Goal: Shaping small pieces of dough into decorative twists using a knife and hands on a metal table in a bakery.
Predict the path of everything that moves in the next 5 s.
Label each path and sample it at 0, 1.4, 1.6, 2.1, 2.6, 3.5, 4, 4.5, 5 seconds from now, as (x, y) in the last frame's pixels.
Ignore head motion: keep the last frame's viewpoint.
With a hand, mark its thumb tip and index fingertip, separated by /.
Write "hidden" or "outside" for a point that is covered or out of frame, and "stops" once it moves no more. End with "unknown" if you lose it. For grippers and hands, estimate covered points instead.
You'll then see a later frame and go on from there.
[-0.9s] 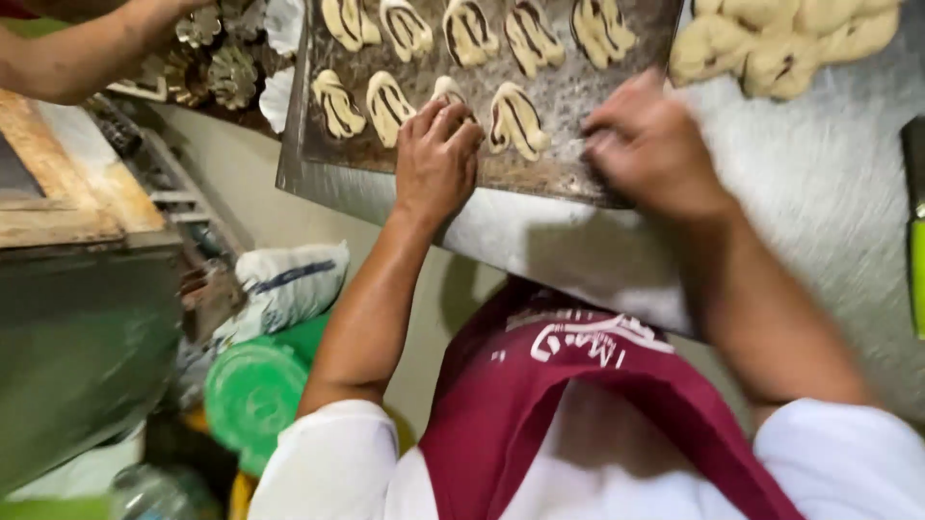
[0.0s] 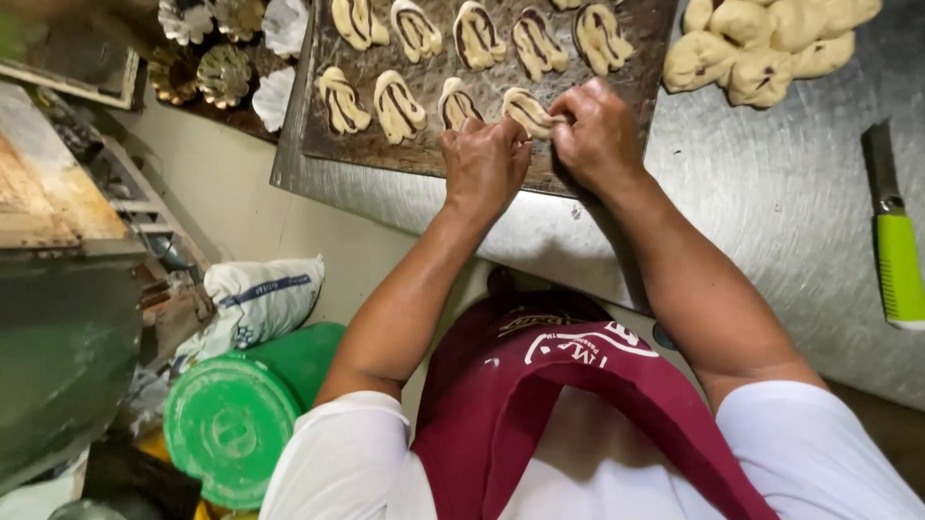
chocolate-filled dough piece: (529, 113) (546, 121) (546, 120) (531, 131) (515, 125) stops
chocolate-filled dough piece: hidden hidden hidden hidden hidden (828, 19) (875, 162) (697, 210) (728, 208)
green-handled knife: (893, 231) (893, 231) (893, 231) (893, 231) (893, 231) (893, 231) (893, 231) (893, 231) (861, 234)
left hand: (530, 153)/(521, 148) (520, 140)/(532, 127) (522, 147)/(551, 120) (504, 128)/(535, 94) (485, 96)/(495, 95) (606, 212)/(610, 155) (579, 277)/(595, 233) (721, 282)/(732, 238) (737, 286)/(755, 209)
right hand: (562, 121)/(554, 121) (573, 106)/(565, 102) (555, 115)/(557, 114) (561, 151)/(559, 125) (530, 155)/(537, 128) (835, 18)/(844, 3) (834, 187)/(846, 168) (705, 164)/(717, 159) (875, 263)/(892, 212)

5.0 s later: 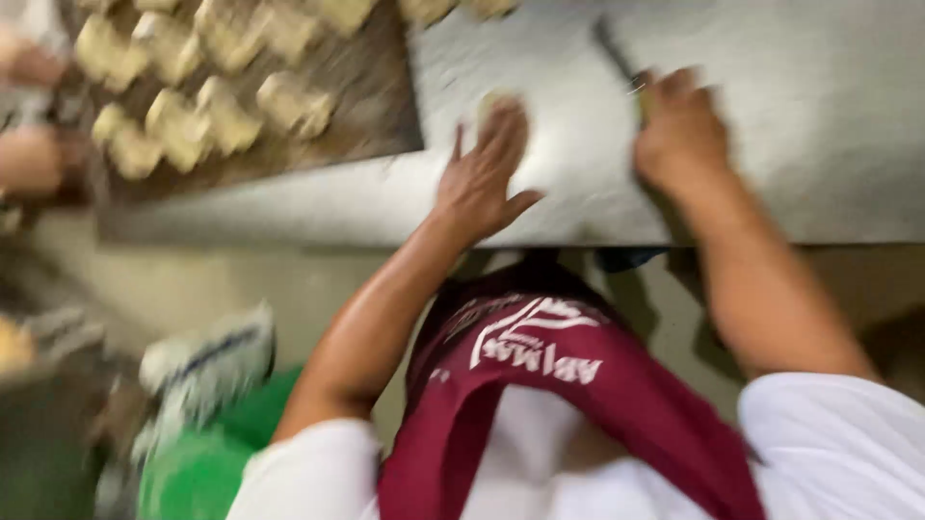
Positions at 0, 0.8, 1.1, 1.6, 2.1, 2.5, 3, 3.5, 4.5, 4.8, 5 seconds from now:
chocolate-filled dough piece: (500, 116) (483, 139) (482, 139) (482, 139) (487, 120) (478, 108) (484, 135) (495, 142) (371, 94) (344, 84) (333, 81)
green-handled knife: (640, 95) (506, 223) (502, 208) (508, 204) (591, 183) (623, 114) stops
left hand: (543, 185)/(524, 107) (451, 189)/(460, 144) (464, 190)/(469, 144) (487, 189)/(488, 153) (473, 66)/(480, 77) (479, 174)/(456, 137) (473, 186)/(473, 160) (475, 163)/(457, 127) (348, 75)/(348, 66) (296, 53)/(314, 55) (284, 67)/(291, 57)
right hand: (644, 118)/(645, 65) (488, 248)/(494, 178) (479, 233)/(485, 161) (492, 230)/(500, 158) (586, 225)/(589, 152) (535, 164)/(540, 137) (499, 190)/(501, 180) (490, 70)/(504, 66) (390, 116)/(397, 90) (349, 125)/(367, 79) (362, 118)/(362, 91)

